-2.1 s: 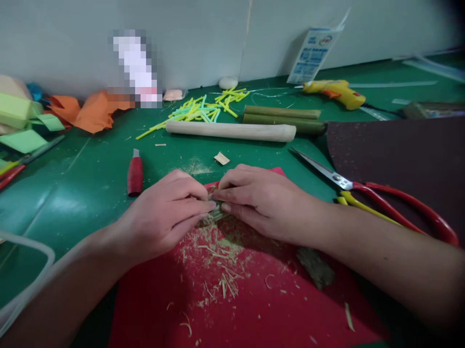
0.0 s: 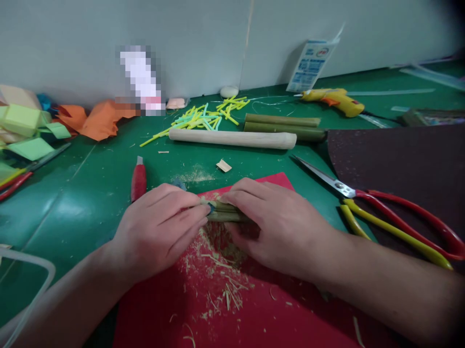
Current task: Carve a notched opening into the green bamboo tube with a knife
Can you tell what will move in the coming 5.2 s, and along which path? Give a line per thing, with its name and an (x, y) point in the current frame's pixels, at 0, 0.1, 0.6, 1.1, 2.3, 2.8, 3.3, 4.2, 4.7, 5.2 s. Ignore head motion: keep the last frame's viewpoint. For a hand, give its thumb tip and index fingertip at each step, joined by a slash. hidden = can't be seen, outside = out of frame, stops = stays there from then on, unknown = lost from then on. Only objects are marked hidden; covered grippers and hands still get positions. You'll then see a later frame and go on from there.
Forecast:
notched green bamboo tube: (226, 211) (227, 210) (229, 213) (226, 218) stops
left hand: (202, 219)/(210, 212) (201, 219)/(211, 210) (204, 213)/(211, 200) (200, 211)/(208, 203) (206, 214)/(206, 216) (210, 219)/(207, 228) (212, 220)/(211, 226) (210, 216)/(210, 225) (211, 217)/(213, 221) (211, 218)/(213, 222)
right hand: (234, 219)/(227, 211) (233, 217)/(221, 205) (236, 222)/(217, 197) (232, 237)/(231, 218) (228, 238)/(222, 212) (228, 237)/(222, 215) (227, 237)/(222, 214) (230, 237)/(222, 211) (231, 235)/(226, 217) (228, 236)/(224, 212)

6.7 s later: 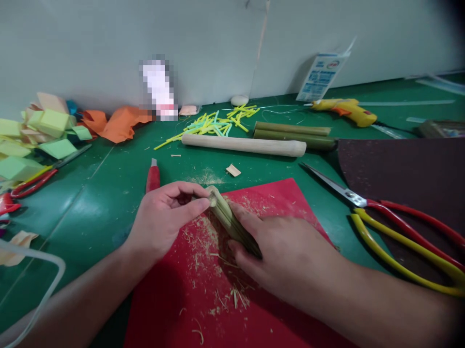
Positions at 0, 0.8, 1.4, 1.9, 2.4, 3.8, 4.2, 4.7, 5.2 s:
small folded piece of sandpaper: hidden (219, 213) (226, 206) (224, 204) (219, 204) (220, 218) (222, 222) (225, 229) (224, 230)
left hand: (209, 201)/(206, 194) (216, 214)/(228, 209) (217, 222)/(230, 211) (216, 218)/(230, 209) (218, 220)/(227, 220) (213, 217)/(224, 213) (214, 216)/(223, 213) (214, 218)/(224, 215) (214, 219)/(222, 219)
right hand: (238, 239)/(230, 209) (239, 238)/(231, 214) (240, 239)/(231, 213) (239, 240)/(233, 216) (237, 238)/(231, 211) (234, 238)/(233, 219) (234, 239)/(230, 219) (234, 240)/(230, 227) (233, 240)/(227, 223)

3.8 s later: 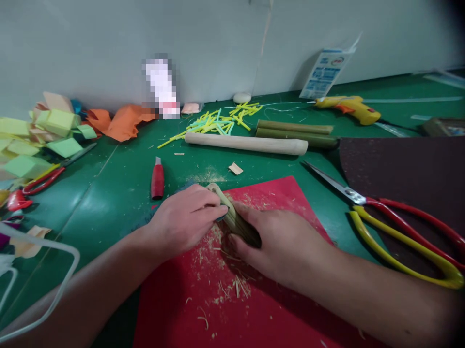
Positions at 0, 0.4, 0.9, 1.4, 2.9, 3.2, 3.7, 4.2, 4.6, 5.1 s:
small folded piece of sandpaper: (223, 214) (225, 218) (228, 224) (227, 225) (221, 212) (224, 212) (213, 208) (215, 204) hidden hidden
left hand: (217, 213)/(227, 209) (217, 212)/(226, 209) (217, 214)/(227, 211) (217, 215)/(225, 215) (213, 213)/(224, 208) (214, 211)/(226, 206) (207, 210)/(219, 202) (208, 206)/(219, 199) (221, 220)/(232, 218) (216, 218)/(228, 215)
right hand: (236, 233)/(235, 215) (236, 234)/(233, 215) (236, 235)/(232, 222) (236, 235)/(230, 218) (235, 236)/(229, 195) (233, 237)/(228, 198) (231, 259)/(226, 195) (239, 266)/(228, 199) (241, 256)/(226, 201) (242, 248)/(229, 214)

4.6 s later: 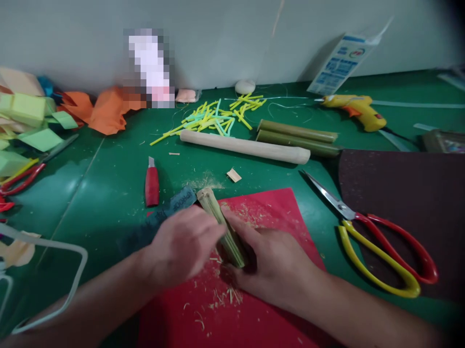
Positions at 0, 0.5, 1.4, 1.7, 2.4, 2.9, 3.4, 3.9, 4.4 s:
left hand: (218, 237)/(228, 232) (214, 235)/(226, 231) (220, 233)/(227, 232) (221, 235)/(226, 235) (217, 229)/(223, 228) (217, 228)/(221, 228) (217, 230)/(220, 231) (219, 230)/(220, 231) (214, 226)/(218, 226)
right hand: (235, 266)/(223, 212) (237, 260)/(225, 224) (236, 259)/(229, 232) (236, 259)/(229, 234) (236, 259)/(227, 229) (235, 258)/(228, 232) (233, 256)/(227, 229) (233, 255)/(223, 214) (233, 255)/(225, 219)

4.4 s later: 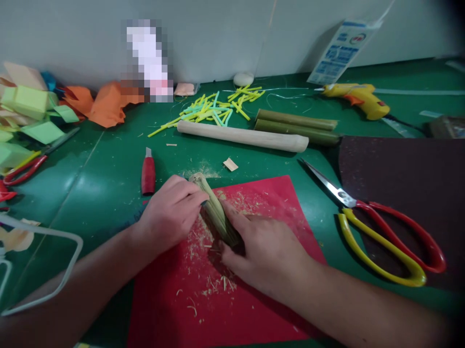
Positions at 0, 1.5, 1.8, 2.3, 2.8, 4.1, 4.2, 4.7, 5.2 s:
notched green bamboo tube: (217, 213) (217, 207) (217, 208) (218, 205) (216, 199) (227, 199) (234, 197) (246, 206) (244, 217)
small folded piece of sandpaper: (204, 203) hidden (229, 245) (228, 238) (226, 231) hidden hidden hidden hidden
left hand: (208, 211)/(213, 213) (218, 228)/(225, 225) (219, 230)/(224, 231) (222, 233)/(225, 231) (221, 233)/(232, 228) (203, 220)/(215, 213) (199, 217)/(210, 210) (200, 207)/(208, 201) (206, 209)/(213, 205)
right hand: (228, 242)/(221, 208) (227, 241)/(220, 200) (229, 243)/(221, 199) (229, 241)/(223, 194) (228, 237)/(224, 191) (215, 166)/(211, 157) (233, 163)/(229, 150) (270, 196)/(273, 186) (257, 225)/(256, 214)

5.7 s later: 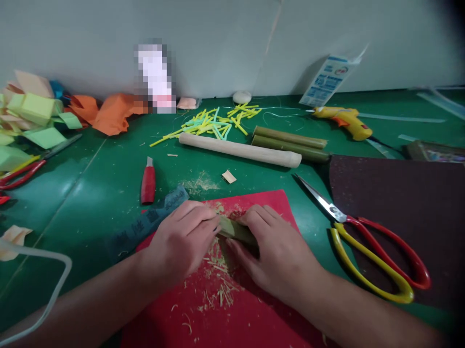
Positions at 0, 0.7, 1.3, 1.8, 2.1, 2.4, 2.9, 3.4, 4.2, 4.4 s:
notched green bamboo tube: (241, 232) (237, 230) (233, 224) (236, 223) (235, 225) (235, 224) (235, 224) stops
left hand: (213, 226)/(220, 222) (216, 226)/(221, 222) (212, 221)/(218, 219) (215, 227)/(221, 223) (216, 228)/(224, 222) (207, 218)/(215, 210) (206, 215)/(214, 207) (209, 224)/(216, 218) (218, 221)/(224, 217) (217, 226)/(225, 221)
right hand: (236, 237)/(239, 232) (234, 236)/(238, 232) (231, 232)/(236, 229) (234, 230)/(239, 228) (233, 232)/(239, 224) (234, 230)/(235, 218) (234, 233)/(237, 225) (240, 233)/(239, 225) (242, 235)/(238, 232) (232, 232)/(236, 229)

